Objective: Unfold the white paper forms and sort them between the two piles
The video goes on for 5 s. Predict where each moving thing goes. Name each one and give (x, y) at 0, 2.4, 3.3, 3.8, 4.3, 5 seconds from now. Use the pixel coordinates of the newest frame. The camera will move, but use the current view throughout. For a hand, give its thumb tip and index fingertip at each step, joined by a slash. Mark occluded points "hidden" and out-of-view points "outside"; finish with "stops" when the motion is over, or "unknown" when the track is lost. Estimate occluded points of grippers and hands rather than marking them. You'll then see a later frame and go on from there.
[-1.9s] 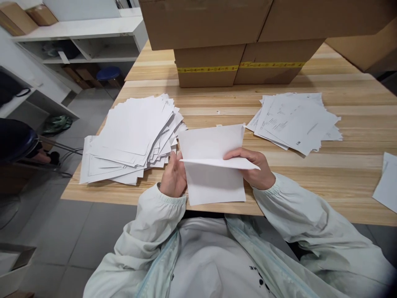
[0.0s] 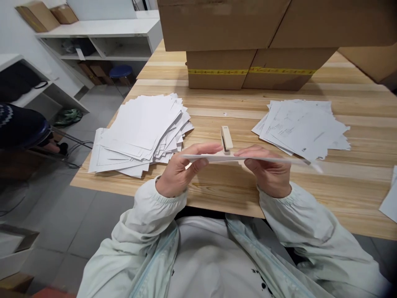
white paper form set: (239, 159) (252, 179) (230, 184) (321, 108) (298, 126) (298, 126)
left hand: (215, 162)/(220, 148) (224, 167)/(231, 164) (211, 171)/(208, 168) (168, 144)/(162, 134) (155, 148)/(148, 134) (145, 150)/(149, 135)

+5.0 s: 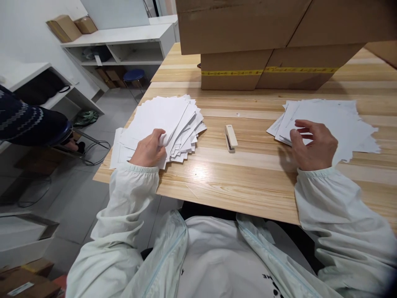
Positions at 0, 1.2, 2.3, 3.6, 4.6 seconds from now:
white paper form set: (155, 123) (158, 119) (249, 161) (243, 156) (253, 155)
left hand: (160, 149)/(165, 134) (168, 140)/(164, 125) (225, 146)/(207, 123) (200, 139)/(212, 133) (214, 145)/(219, 145)
right hand: (293, 132)/(294, 122) (288, 134)/(286, 128) (257, 152)/(253, 150) (254, 161)/(252, 157) unknown

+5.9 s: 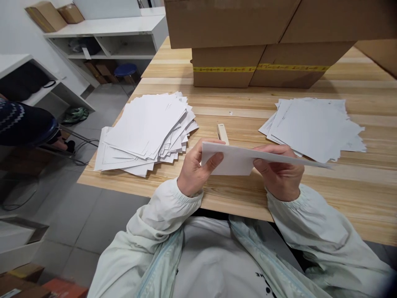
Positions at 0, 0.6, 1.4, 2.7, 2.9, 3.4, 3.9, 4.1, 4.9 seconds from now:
white paper form set: (239, 158) (250, 199) (256, 177) (233, 182) (272, 153) (317, 127) stops
white paper form set: (148, 125) (148, 125) (148, 125) (148, 125) (148, 125) (148, 125) (145, 122) (160, 102) (234, 161)
left hand: (225, 152)/(222, 147) (221, 177)/(226, 176) (227, 163)/(229, 160) (210, 172)/(210, 176) (208, 158)/(211, 154) (156, 136)/(143, 121) (141, 136)/(143, 122) (158, 138)/(162, 118) (218, 149)/(202, 128)
right hand: (253, 159)/(256, 153) (260, 177)/(255, 163) (262, 155)/(266, 140) (262, 159)/(253, 147) (287, 151)/(285, 146) (318, 138)/(353, 120) (323, 135)/(346, 117) (288, 133)/(288, 122) (245, 152)/(241, 146)

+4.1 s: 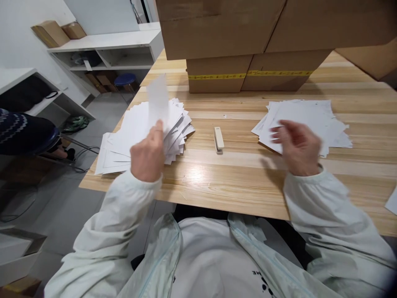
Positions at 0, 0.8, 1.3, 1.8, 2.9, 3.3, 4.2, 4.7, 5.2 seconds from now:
white paper form set: (158, 108) (226, 159) (224, 159) (225, 156) (219, 157) (232, 158) (227, 152) (232, 148) (237, 175)
left hand: (156, 140)/(160, 122) (212, 149)/(199, 130) (211, 152)/(201, 133) (207, 145)/(198, 132) (198, 143)/(206, 140) (199, 144)/(207, 141) (213, 148)/(223, 141) (214, 143)/(206, 115) (217, 167)/(203, 141)
right hand: (277, 132)/(277, 122) (238, 150)/(235, 145) (253, 138)/(259, 132) (243, 150)/(241, 150) (305, 124)/(282, 133) (273, 134)/(266, 147) (243, 156)/(242, 153) (258, 152)/(251, 144) (248, 163)/(246, 152)

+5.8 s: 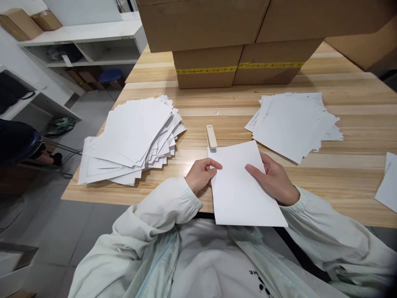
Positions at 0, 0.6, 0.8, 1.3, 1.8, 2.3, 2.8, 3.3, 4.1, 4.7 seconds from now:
white paper form set: (243, 185) (236, 193) (234, 190) (219, 176) (250, 151) (285, 123) stops
white paper form set: (132, 132) (132, 132) (132, 132) (132, 132) (132, 132) (132, 132) (129, 128) (132, 128) (126, 126) (209, 144)
left hand: (217, 174)/(221, 170) (216, 172)/(220, 167) (218, 171)/(220, 166) (197, 177)/(200, 177) (151, 146)/(145, 136) (147, 143)/(140, 134) (139, 141)/(139, 140) (138, 146)/(134, 139) (163, 113)/(160, 111) (216, 154)/(214, 161)
right hand: (247, 166)/(245, 152) (190, 123)/(186, 118) (189, 125)/(186, 119) (251, 173)/(242, 168) unknown

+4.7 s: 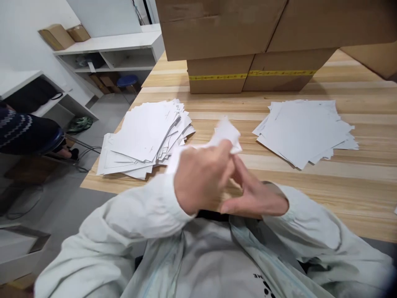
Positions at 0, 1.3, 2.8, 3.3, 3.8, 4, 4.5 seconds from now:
white paper form set: (217, 142) (225, 173) (226, 173) (224, 171) (241, 168) (231, 170) (245, 148)
left hand: (223, 152)/(221, 158) (217, 160)/(212, 147) (201, 146)/(211, 145) (207, 153)/(213, 153) (206, 152)/(211, 152) (207, 150)/(214, 153) (222, 151)/(227, 151)
right hand: (217, 202)/(213, 163) (247, 157)/(251, 141) (243, 163)/(241, 165) unknown

